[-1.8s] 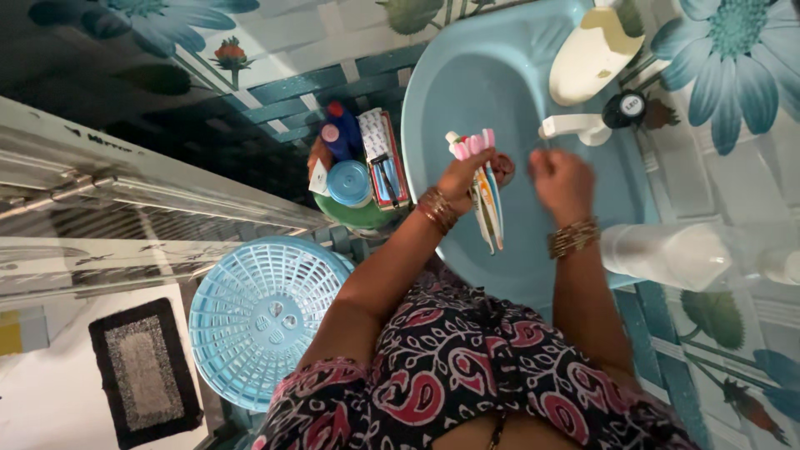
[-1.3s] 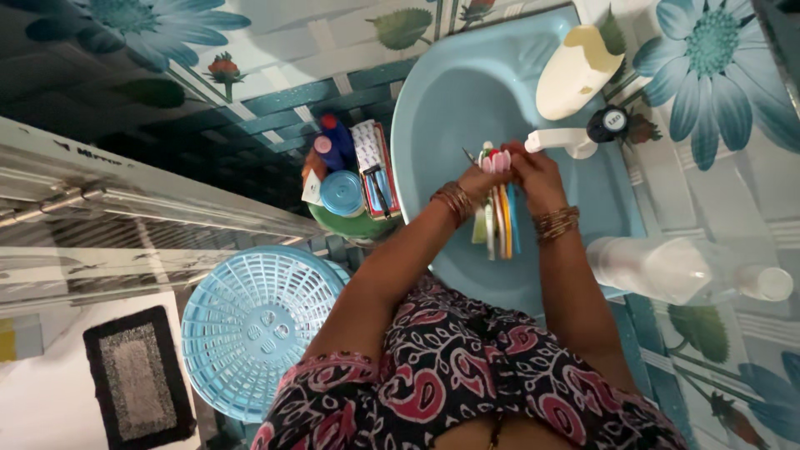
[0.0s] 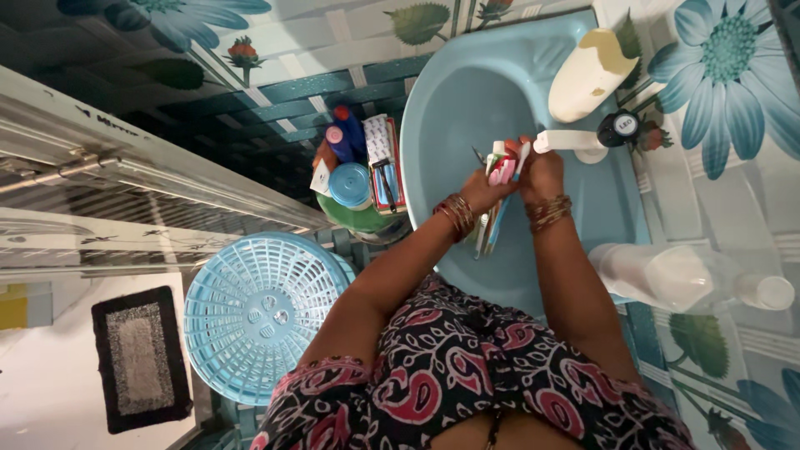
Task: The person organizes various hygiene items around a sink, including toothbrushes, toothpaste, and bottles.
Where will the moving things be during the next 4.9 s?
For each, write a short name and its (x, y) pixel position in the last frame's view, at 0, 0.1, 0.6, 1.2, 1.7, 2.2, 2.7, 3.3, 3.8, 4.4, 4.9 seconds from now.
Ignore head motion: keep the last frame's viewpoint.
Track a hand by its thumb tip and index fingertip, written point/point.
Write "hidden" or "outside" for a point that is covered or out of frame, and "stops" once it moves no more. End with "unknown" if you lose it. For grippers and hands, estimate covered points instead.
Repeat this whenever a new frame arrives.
blue and white toothbrush with pink head: (505, 202) (501, 200) (522, 190) (520, 188) (529, 169) (519, 172) (523, 179) (516, 134) (506, 132) (497, 132) (486, 132)
yellow and white toothbrush with pink head: hidden hidden (498, 227) (496, 230) (497, 225) (502, 202) (508, 187) (505, 183) (507, 179) (496, 180) (491, 179)
green and white toothbrush with pink head: hidden hidden hidden hidden hidden (492, 206) (495, 191) (491, 189) (493, 184) (485, 186) (480, 188)
red and green Colgate toothpaste tube: (491, 190) (488, 189) (490, 203) (490, 207) (495, 196) (484, 180) (488, 168) (488, 164) (486, 159) (477, 160) (471, 163)
left hand: (516, 187)/(510, 183) (515, 184)/(506, 178) (521, 201)/(515, 195) (523, 203)/(518, 199) (521, 188)/(515, 183) (514, 158)/(510, 162) (515, 139)/(514, 141) (516, 136)/(514, 141) (514, 132)/(507, 139) (504, 134)/(500, 137) (494, 138)/(488, 140)
right hand: (531, 141)/(525, 139) (523, 143)/(521, 139) (532, 138)/(527, 142) (531, 139)/(520, 141) (542, 127)/(525, 144) (516, 154)/(516, 141) (518, 157)/(515, 145) (526, 141)/(518, 150) (524, 163)/(516, 164) (516, 158)/(509, 155) (521, 153)/(520, 141)

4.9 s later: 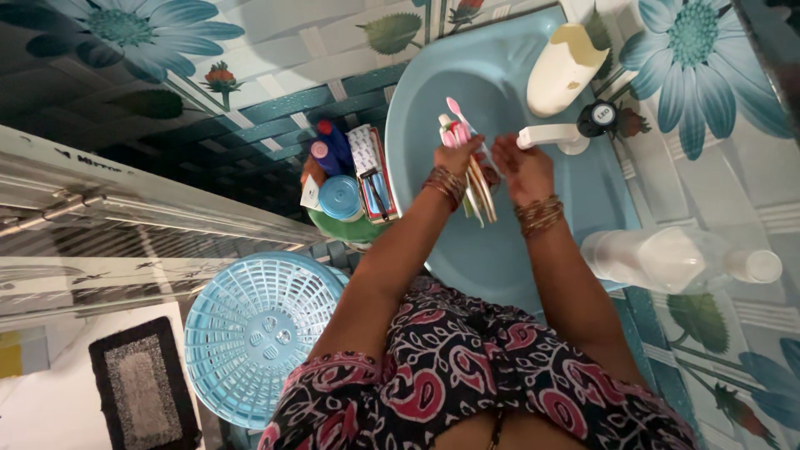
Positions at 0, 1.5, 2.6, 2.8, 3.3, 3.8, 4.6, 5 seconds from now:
blue and white toothbrush with pink head: (470, 132) (611, 41) (592, 63) stops
yellow and white toothbrush with pink head: (480, 179) (468, 187) (488, 206) (488, 200) (495, 204) (491, 188) (496, 186) (502, 190)
orange and white toothbrush with pink head: hidden hidden (482, 215) (480, 221) (474, 231) (478, 226) (485, 226) (485, 228)
green and white toothbrush with pink head: (470, 189) (454, 195) (474, 218) (472, 220) (465, 229) (470, 223) (477, 221) (478, 225)
red and green Colgate toothpaste tube: (459, 165) (449, 160) (477, 178) (479, 176) (485, 194) (475, 192) (480, 191) (483, 195)
left hand: (479, 138)/(473, 141) (476, 143)/(475, 140) (495, 176)/(498, 163) (491, 176)/(497, 164) (499, 191)/(499, 185) (495, 182)/(493, 180) (497, 180)/(497, 181) (504, 187)/(497, 190)
right hand: (506, 150)/(504, 139) (641, 51)/(637, 37) (487, 160)/(484, 144) (490, 156)/(491, 146) (505, 155)/(505, 153) (509, 145)/(500, 143) (507, 138)/(501, 138) (519, 131)/(511, 144)

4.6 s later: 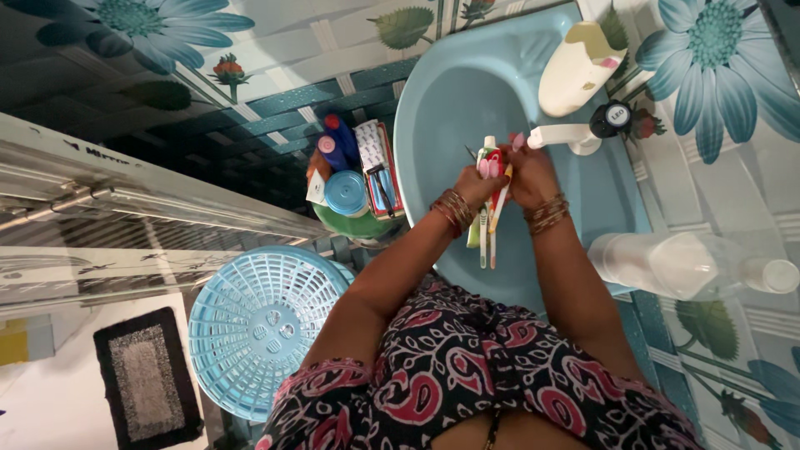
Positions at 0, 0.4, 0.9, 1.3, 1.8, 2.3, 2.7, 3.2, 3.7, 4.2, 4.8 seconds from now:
yellow and white toothbrush with pink head: (505, 185) (510, 189) (514, 178) (522, 169) (527, 168) (512, 137) (521, 138) (495, 123) (495, 135) (503, 155) (644, 26)
orange and white toothbrush with pink head: (492, 225) (492, 227) (500, 216) (499, 205) (499, 198) (498, 172) (509, 187) (493, 163) (489, 177) (483, 189) (476, 192)
green and white toothbrush with pink head: (484, 220) (485, 224) (491, 216) (490, 205) (490, 200) (487, 176) (497, 189) (482, 167) (480, 183) (473, 192) (465, 194)
red and green Colgate toothpaste tube: (488, 190) (490, 194) (492, 186) (483, 178) (488, 173) (484, 152) (498, 160) (474, 141) (476, 152) (481, 150) (472, 156)
left hand: (506, 179)/(506, 180) (512, 187)/(505, 189) (513, 170)/(503, 176) (506, 154)/(504, 162) (513, 149)/(513, 151) (503, 122)/(499, 131) (523, 135)/(516, 146) (490, 110)/(488, 117) (494, 128)/(490, 131) (500, 146)/(496, 144) (496, 149)/(496, 140)
right hand: (518, 137)/(511, 136) (529, 130)/(521, 143) (517, 145)/(505, 151) (517, 142)/(508, 149) (522, 157)/(517, 150) (520, 160)/(510, 158) (526, 141)/(515, 150) (519, 169)/(512, 154) (515, 152)/(513, 144) (506, 133)/(508, 109) (690, 23)/(687, 15)

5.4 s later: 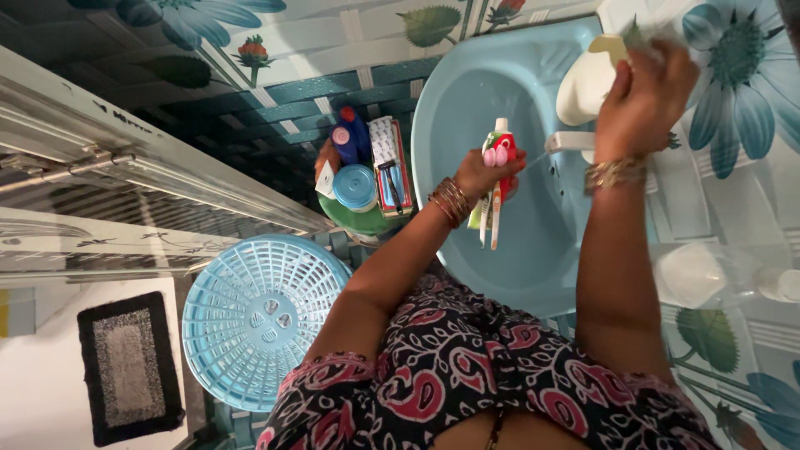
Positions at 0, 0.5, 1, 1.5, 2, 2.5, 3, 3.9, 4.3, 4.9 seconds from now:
yellow and white toothbrush with pink head: (649, 56) (630, 68) hidden hidden hidden hidden hidden hidden hidden hidden
orange and white toothbrush with pink head: (496, 206) (501, 207) (525, 195) (527, 193) (525, 189) (525, 190) (522, 198) (515, 158) (529, 151) (516, 119)
green and white toothbrush with pink head: (485, 206) (490, 212) (493, 231) (503, 243) (498, 232) (492, 231) (495, 233) (497, 210) (509, 191) (511, 156)
red and green Colgate toothpaste tube: (498, 172) (494, 179) (498, 206) (501, 222) (499, 210) (498, 209) (497, 211) (493, 189) (502, 171) (501, 136)
left hand: (520, 163)/(523, 157) (515, 164)/(517, 149) (519, 191)/(522, 184) (527, 215)/(524, 204) (526, 202)/(514, 183) (523, 204)/(516, 186) (524, 204)/(512, 182) (518, 176)/(509, 183) (524, 148)/(520, 151) (521, 112)/(517, 114)
right hand: (620, 74)/(625, 60) (497, 160)/(510, 155) (536, 149)/(531, 153) (545, 132)/(532, 139) (534, 143)/(529, 143) (540, 142)/(533, 146) (545, 132)/(529, 149) (518, 160)/(509, 162) (540, 145)/(533, 153) (533, 161)/(529, 160)

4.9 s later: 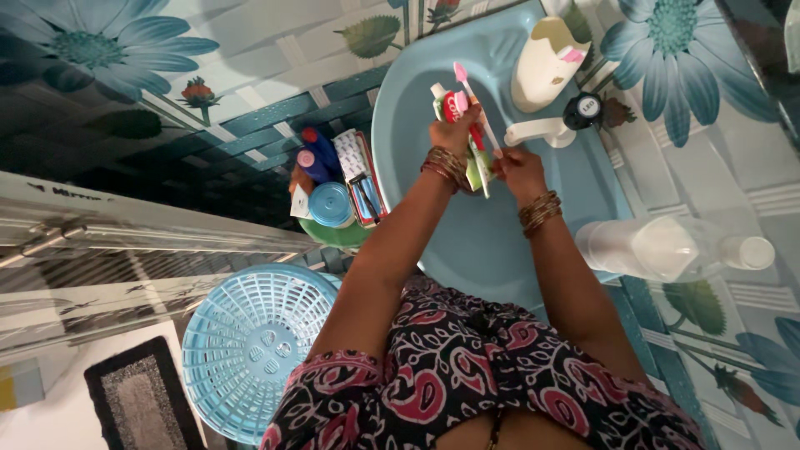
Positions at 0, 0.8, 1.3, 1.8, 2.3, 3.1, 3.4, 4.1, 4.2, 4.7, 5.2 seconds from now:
orange and white toothbrush with pink head: (479, 111) (473, 138) (484, 158) (615, 9) (572, 38) (567, 44) hidden hidden hidden hidden hidden
green and white toothbrush with pink head: (475, 153) (473, 181) (465, 182) (468, 186) (477, 197) (488, 197) (501, 197) (502, 189) (504, 189) (509, 196) (494, 177)
red and green Colgate toothpaste tube: (462, 135) (460, 162) (460, 152) (454, 175) (464, 180) (467, 195) stops
left hand: (478, 108)/(475, 110) (472, 138)/(470, 137) (483, 150)/(481, 143) (461, 146)/(461, 136) (476, 159)/(480, 148) (475, 177)/(478, 165) stops
right hand: (500, 154)/(495, 153) (488, 161)/(480, 148) (475, 123)/(468, 106) (637, 7)/(641, 5) (573, 53)/(570, 32) (488, 151)/(482, 150) (502, 141)/(495, 141) (502, 135)/(498, 151) (503, 135)/(493, 148) (503, 135)/(497, 151) (500, 130)/(497, 135)

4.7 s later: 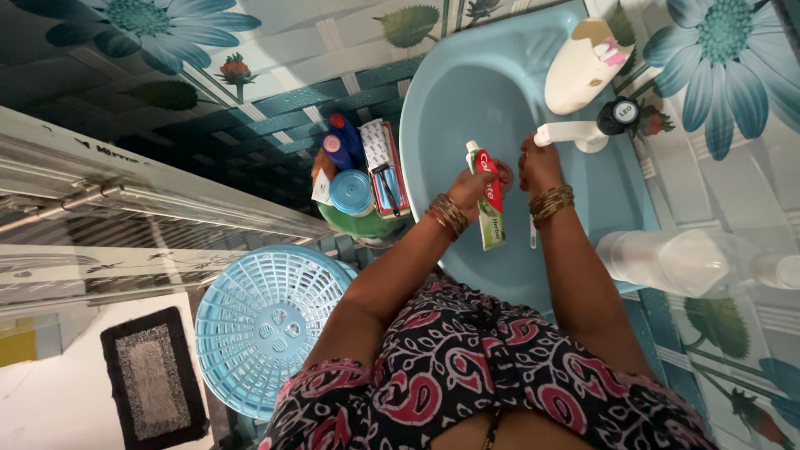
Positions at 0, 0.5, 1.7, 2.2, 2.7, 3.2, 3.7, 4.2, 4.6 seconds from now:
green and white toothbrush with pink head: (532, 198) (519, 177) (528, 169) (525, 149) (533, 140) (515, 131) (493, 119) (518, 133) (623, 25)
red and green Colgate toothpaste tube: (488, 193) (492, 194) (503, 174) (501, 151) (508, 162) (502, 167) (487, 157) (509, 154) (483, 139)
left hand: (496, 175)/(501, 164) (500, 173)/(502, 164) (520, 147)/(523, 146) (517, 131)/(522, 125) (530, 146)/(530, 153) (523, 156)/(526, 155) (501, 143)/(507, 134) (508, 166)/(517, 149) (493, 148)/(496, 130)
right hand: (533, 135)/(525, 150) (530, 130)/(527, 135) (522, 147)/(514, 138) (526, 151)/(525, 156) (529, 165)/(526, 155) (523, 178)/(517, 167) (520, 157)/(513, 147) (521, 109)/(520, 84) (663, 35)/(663, 23)

